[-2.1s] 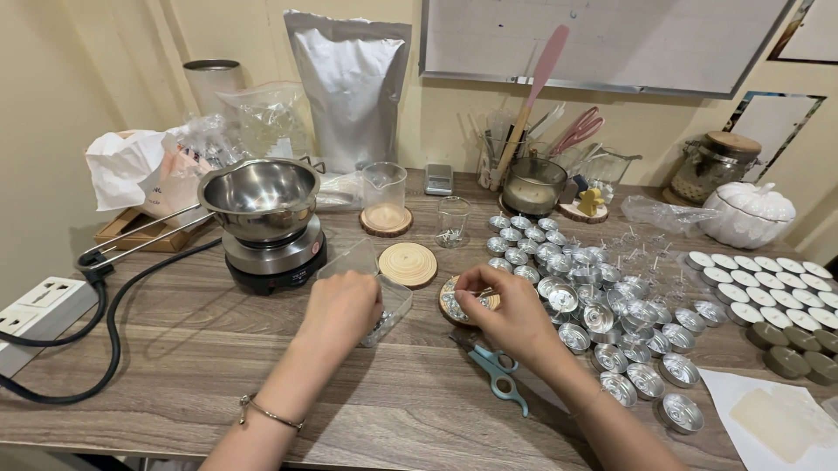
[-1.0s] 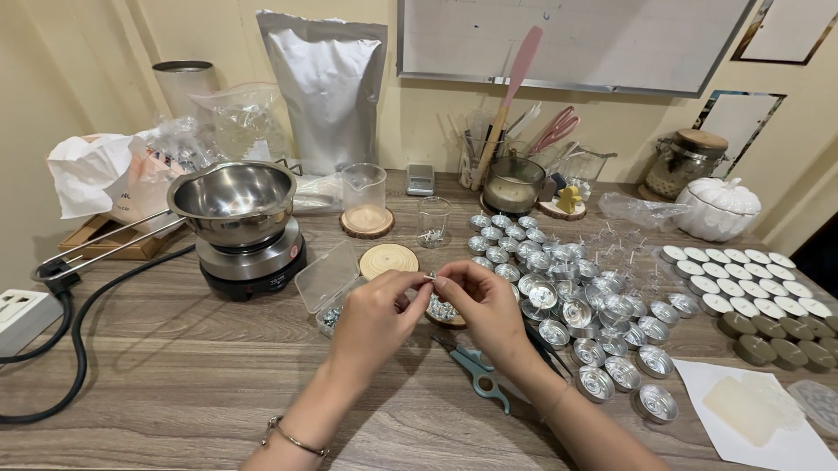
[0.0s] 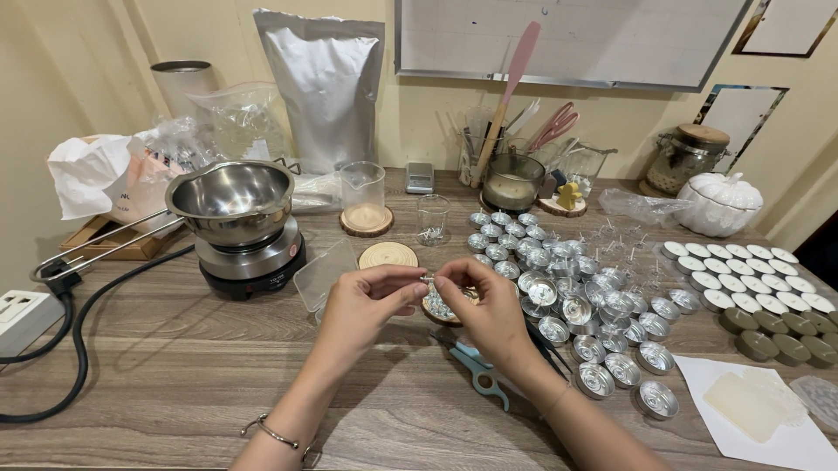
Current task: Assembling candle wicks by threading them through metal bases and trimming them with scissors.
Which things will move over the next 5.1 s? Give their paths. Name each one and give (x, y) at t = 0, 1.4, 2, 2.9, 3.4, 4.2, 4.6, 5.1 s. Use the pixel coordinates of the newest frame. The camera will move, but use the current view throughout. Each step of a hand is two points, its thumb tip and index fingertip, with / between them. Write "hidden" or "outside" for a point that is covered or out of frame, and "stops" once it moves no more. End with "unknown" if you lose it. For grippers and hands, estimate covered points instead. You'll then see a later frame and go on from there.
white wick string: (433, 280) (429, 280) (430, 284) (429, 285) (448, 319) (430, 300) (433, 293) (432, 285)
right hand: (438, 282)/(436, 282) (430, 290)/(433, 282) (433, 287)/(428, 287) (431, 289)/(430, 286) (434, 292)/(424, 297) (431, 293)/(425, 298) (435, 279)/(429, 294) (432, 291)/(433, 281)

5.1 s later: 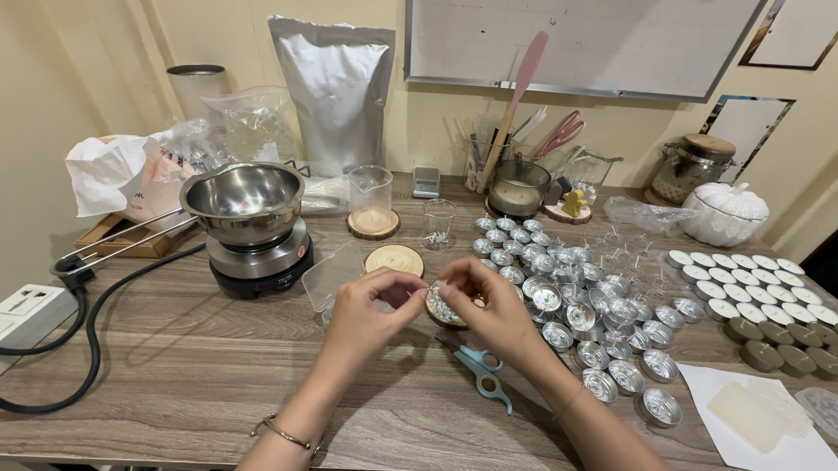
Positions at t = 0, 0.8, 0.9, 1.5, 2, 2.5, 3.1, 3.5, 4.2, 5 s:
light blue scissors: (481, 370) (481, 370) (481, 370) (481, 370) (481, 370) (481, 370) (470, 371) (468, 368) (446, 318) (441, 338)
white wick string: (441, 287) (456, 300) (456, 298) (460, 298) (455, 297) (442, 300) (442, 296) (441, 293) (440, 288) (435, 298)
left hand: (422, 293)/(425, 286) (422, 297)/(420, 291) (423, 296)/(421, 291) (424, 302)/(427, 289) (421, 299)/(422, 290) (422, 302)/(423, 290) (417, 293)/(417, 286) (410, 284)/(410, 280) (411, 286)/(411, 279) (408, 292)/(406, 285)
right hand: (442, 292)/(443, 282) (433, 301)/(433, 286) (435, 301)/(435, 286) (435, 299)/(428, 287) (432, 301)/(431, 290) (444, 310)/(462, 274) (488, 391)/(488, 367) (482, 392)/(470, 350) (457, 320)/(424, 338) (439, 343)/(416, 336)

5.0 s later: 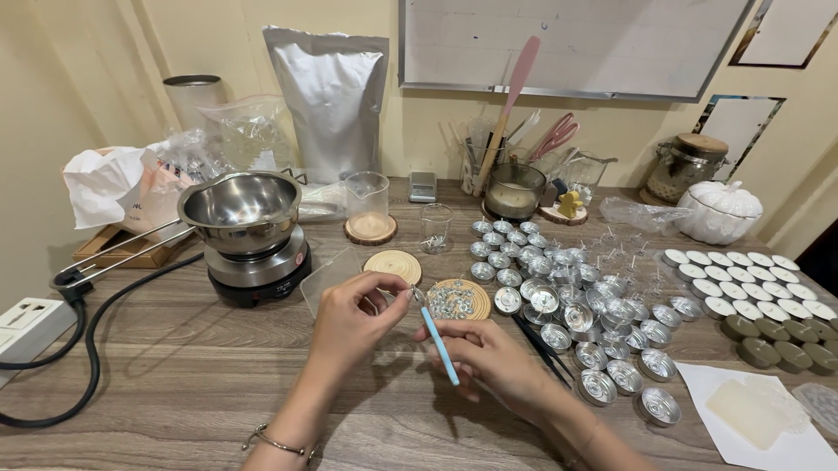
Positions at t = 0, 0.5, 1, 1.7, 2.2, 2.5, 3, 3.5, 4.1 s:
light blue scissors: (437, 340) (511, 348) (523, 360) (501, 376) (481, 370) stops
white wick string: (432, 301) (422, 333) (422, 333) (422, 333) (402, 337) (398, 344) (403, 315) (409, 276) (410, 278)
small metal wick base: (414, 290) (426, 312) hidden hidden hidden hidden hidden hidden hidden
small metal wick base: hidden hidden hidden hidden hidden hidden (398, 265) (403, 271) (409, 278)
left hand: (405, 297)/(403, 289) (423, 311)/(420, 305) (455, 317)/(451, 311) (379, 288)/(367, 277) (351, 296)/(350, 301) (357, 297)/(356, 302) (392, 268)/(394, 263) (403, 282)/(398, 264) (406, 287)/(405, 272)
right hand: (438, 347)/(415, 340) (509, 351)/(509, 332) (521, 374)/(517, 353) (499, 379)/(508, 355) (411, 321)/(416, 320) (418, 328)/(416, 327) (410, 318)/(418, 316) (419, 279)/(418, 271) (416, 280)/(414, 277)

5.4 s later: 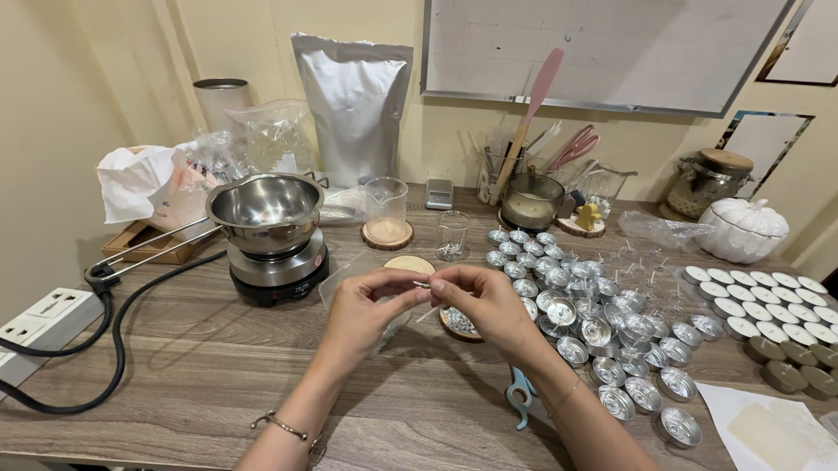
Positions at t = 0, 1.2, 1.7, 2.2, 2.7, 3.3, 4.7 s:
light blue scissors: (520, 390) (519, 385) (519, 367) (486, 352) (449, 334) (446, 327) (477, 372)
white wick string: (431, 306) (443, 274) (440, 283) (441, 283) (446, 287) (452, 290) (416, 355)
left hand: (425, 296)/(429, 280) (416, 286)/(418, 278) (413, 281)/(415, 276) (411, 280)/(413, 275) (418, 284)/(420, 280) (421, 291)/(424, 282) (411, 284)/(412, 279)
right hand: (435, 287)/(426, 285) (516, 372)/(530, 366) (533, 387)/(549, 382) (494, 342)/(483, 334) (454, 341)/(429, 338) (450, 332)/(422, 338) (484, 386)/(482, 357)

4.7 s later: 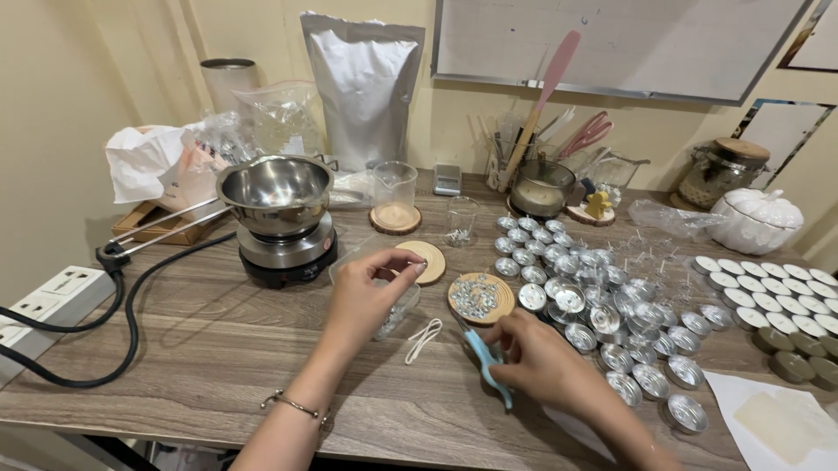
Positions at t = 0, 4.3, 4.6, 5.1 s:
light blue scissors: (484, 358) (468, 369) stops
small metal wick base: (424, 263) (481, 281) (480, 280) (477, 273)
left hand: (419, 269)/(420, 264) (483, 287)/(476, 281) (481, 283)/(474, 279) (480, 280)/(473, 276)

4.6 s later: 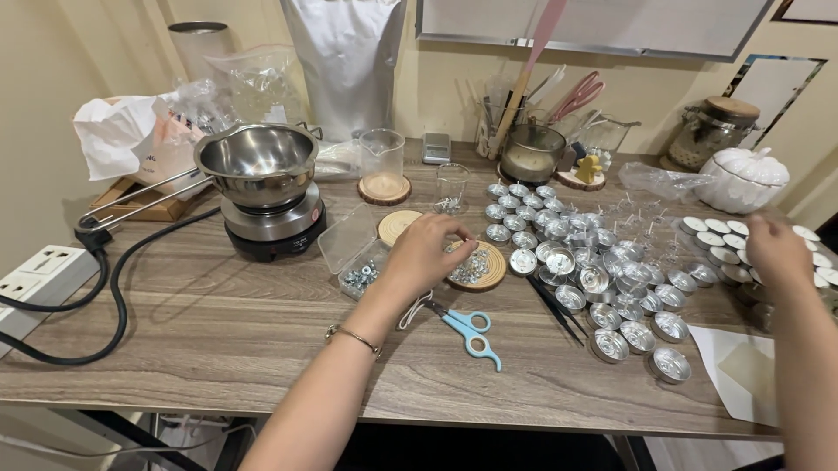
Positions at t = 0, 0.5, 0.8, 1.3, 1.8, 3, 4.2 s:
white wick string: (412, 313) (412, 313) (412, 313) (412, 313) (412, 313) (412, 313) (418, 278)
small metal wick base: (474, 242) (471, 235) (466, 217) (467, 222) hidden hidden hidden
left hand: (475, 245)/(467, 242) (474, 241)/(466, 238) (465, 224)/(463, 218) (462, 227)/(458, 223) (464, 229)/(459, 221) (370, 264)/(374, 266) (385, 263)/(380, 265)
right hand: (756, 214)/(766, 216) (571, 192)/(575, 174) (501, 204)/(497, 194) (480, 223)/(471, 216) (511, 237)/(512, 231) (472, 340)/(465, 318) (430, 275)/(431, 272)

